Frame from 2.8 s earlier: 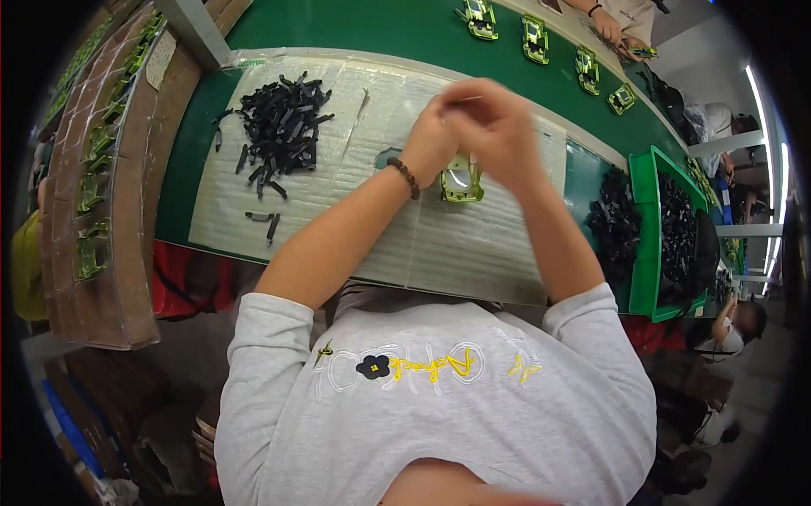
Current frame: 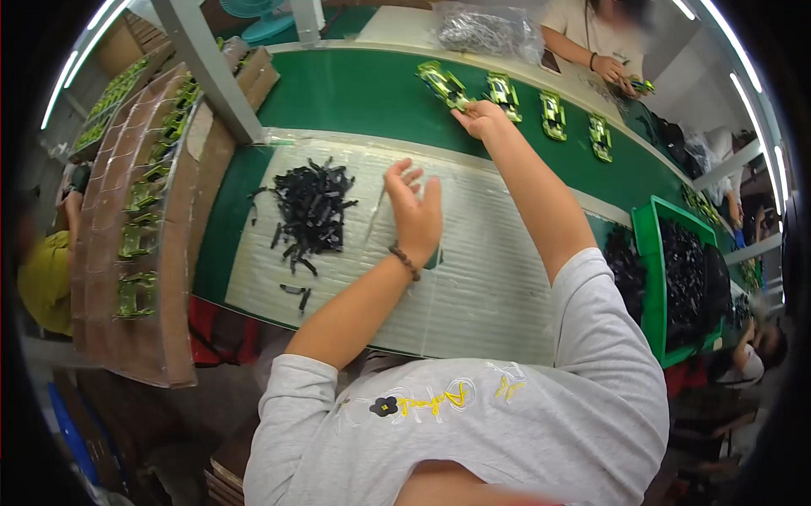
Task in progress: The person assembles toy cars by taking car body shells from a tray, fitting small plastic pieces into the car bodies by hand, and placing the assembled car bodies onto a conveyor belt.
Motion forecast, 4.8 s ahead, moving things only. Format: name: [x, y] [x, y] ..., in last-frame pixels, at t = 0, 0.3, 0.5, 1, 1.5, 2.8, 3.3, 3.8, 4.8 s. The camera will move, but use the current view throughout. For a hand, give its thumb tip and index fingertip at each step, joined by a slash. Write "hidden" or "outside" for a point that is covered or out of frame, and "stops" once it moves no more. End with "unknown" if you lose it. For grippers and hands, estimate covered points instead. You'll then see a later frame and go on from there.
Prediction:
lime green toy car body: [444, 85] [474, 91] stops
lime green toy car body: [136, 295] [136, 295] [136, 295] [128, 264] [349, 321] [512, 241] [513, 237] [511, 240] [501, 247]
small black plastic insert: hidden hidden hidden hidden hidden [525, 230] [521, 223] [506, 241] [489, 253]
left hand: [434, 179]/[411, 160] [438, 246]/[438, 209] [165, 311]/[162, 289] [139, 276]/[129, 258] [319, 341]/[305, 248] [506, 215]/[526, 204] [503, 215]/[518, 197] [500, 218]/[510, 199] [496, 215]/[514, 228]
right hand: [468, 102]/[466, 102] [462, 102]/[455, 107] [519, 153]/[511, 151] [566, 249]/[562, 243] [599, 268]/[602, 266] [532, 238]/[525, 216] [529, 232]/[532, 228] [516, 246]/[516, 239] [490, 264]/[501, 253]

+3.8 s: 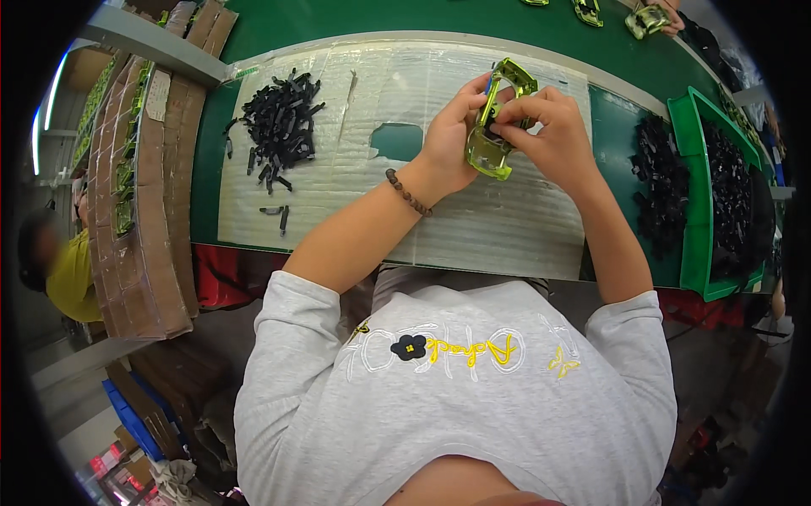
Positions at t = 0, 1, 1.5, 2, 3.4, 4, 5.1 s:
lime green toy car body: [499, 119] [487, 129] [467, 128] [504, 107] [508, 119] [499, 123] [464, 102]
small black plastic insert: [493, 121] [474, 138] [476, 130] [501, 117] [505, 97] [505, 104] [469, 86]
left hand: [479, 94]/[493, 74] [475, 92]/[503, 106] [449, 71]/[491, 96] [478, 77]/[501, 71] [491, 96]/[506, 88] [494, 95]/[497, 86] [465, 80]/[454, 66]
right hand: [507, 126]/[505, 117] [478, 151]/[489, 137] [480, 134]/[485, 105] [514, 97]/[524, 80] [512, 130]/[509, 113] [509, 118]/[531, 117] [495, 125]/[498, 92]

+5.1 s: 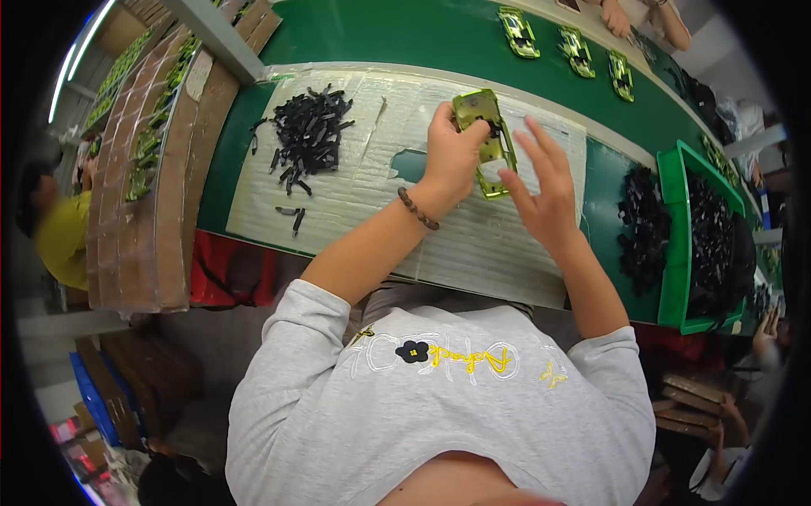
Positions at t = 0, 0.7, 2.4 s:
lime green toy car body: [485, 142] [434, 115] [476, 144]
small black plastic insert: [490, 129] [456, 109] [487, 131]
left hand: [488, 123]/[481, 109] [443, 93]/[434, 88] [469, 116]/[505, 125]
right hand: [509, 165]/[516, 137] [472, 168]/[462, 157] [488, 99]/[483, 84]

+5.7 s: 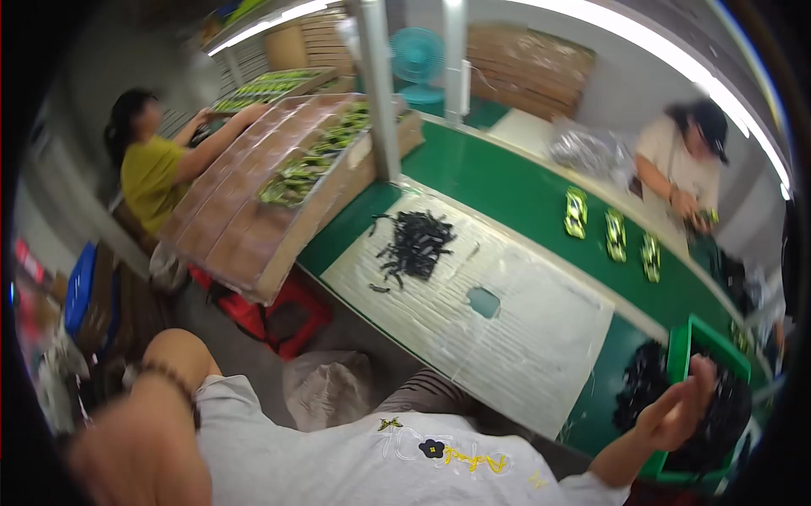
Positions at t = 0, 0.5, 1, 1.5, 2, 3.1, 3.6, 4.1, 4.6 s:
lime green toy car body: [286, 191] [286, 191] [258, 221] [413, 230] [543, 319] [534, 278] [531, 282] stops
small black plastic insert: hidden hidden [623, 395] [603, 378] [583, 362] [533, 274] stops
left hand: outside/[157, 492] [263, 212]/[268, 202] [253, 207]/[258, 193] [321, 247]/[327, 225] [514, 317]/[526, 323] [519, 247]/[545, 257] [514, 251]/[541, 267] [525, 261]/[541, 271] [527, 268]/[538, 265]
right hand: [680, 391]/[690, 377] [607, 379]/[608, 368] [617, 413]/[622, 405] [621, 382]/[621, 376] [593, 366]/[590, 361] [539, 296]/[535, 278] stops

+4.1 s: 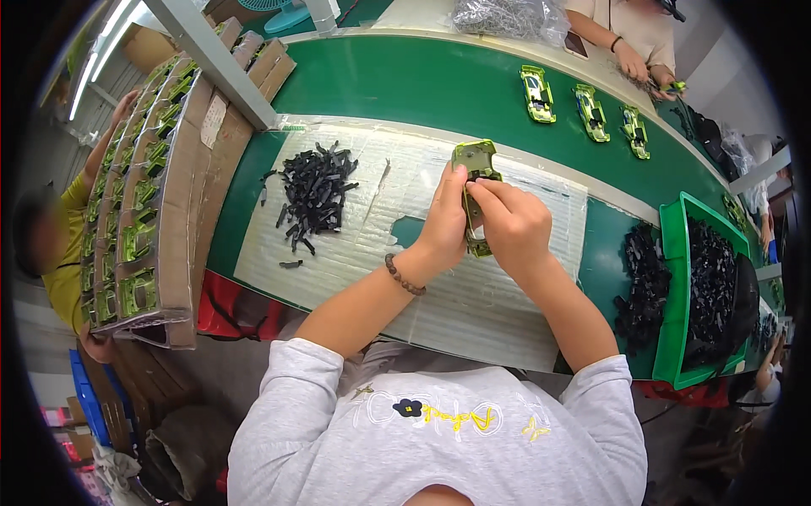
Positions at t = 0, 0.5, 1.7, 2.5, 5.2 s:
lime green toy car body: [478, 197] [481, 196] [499, 197] [496, 201] [509, 92]
left hand: [459, 164]/[486, 170] [465, 173]/[480, 163] [488, 179]/[488, 167] [479, 180]/[473, 170] [149, 318]/[137, 308]
right hand: [488, 205]/[476, 186] [489, 204]/[478, 188] [491, 174]/[497, 154] [295, 268]/[289, 257] [491, 109]/[481, 114]

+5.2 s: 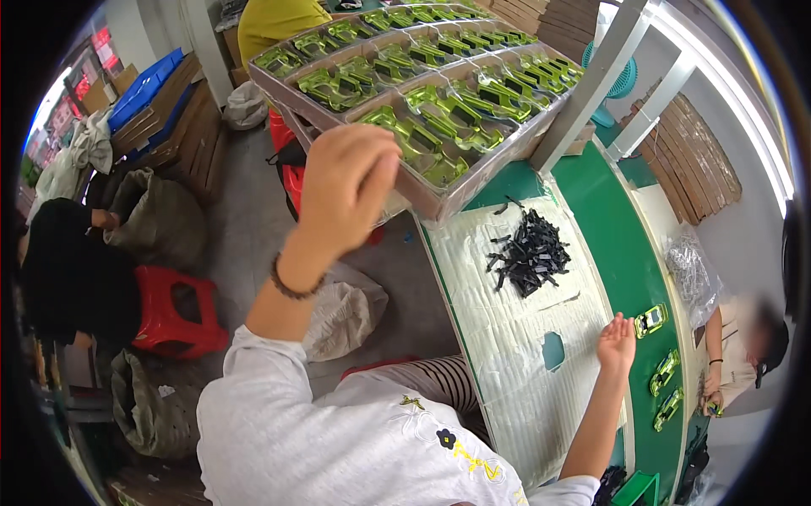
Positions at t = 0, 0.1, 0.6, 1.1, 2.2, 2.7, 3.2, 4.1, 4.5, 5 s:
lime green toy car body: [424, 156] [424, 156] [414, 98] [551, 271] [592, 369] [593, 381] [597, 398] [591, 401] [583, 412] [599, 400]
small black plastic insert: hidden hidden hidden hidden [575, 413] [587, 413] [611, 389] [603, 398] hidden hidden
left hand: [397, 164]/[398, 142] [400, 137]/[409, 121] [386, 83]/[395, 76] [504, 39]/[570, 116] [604, 341]/[602, 370] [608, 352]/[610, 375] [611, 372]/[617, 388] [605, 391]/[611, 388] [596, 400]/[603, 397] [598, 399]/[598, 392]
right hand: [634, 325]/[627, 321] [617, 336]/[613, 334] [590, 469]/[588, 466] [596, 485]/[608, 481] [579, 422]/[584, 409] [579, 421]/[586, 417] [595, 405]/[605, 398] [614, 406]/[633, 403] [609, 407]/[624, 401] [501, 285]/[505, 284]

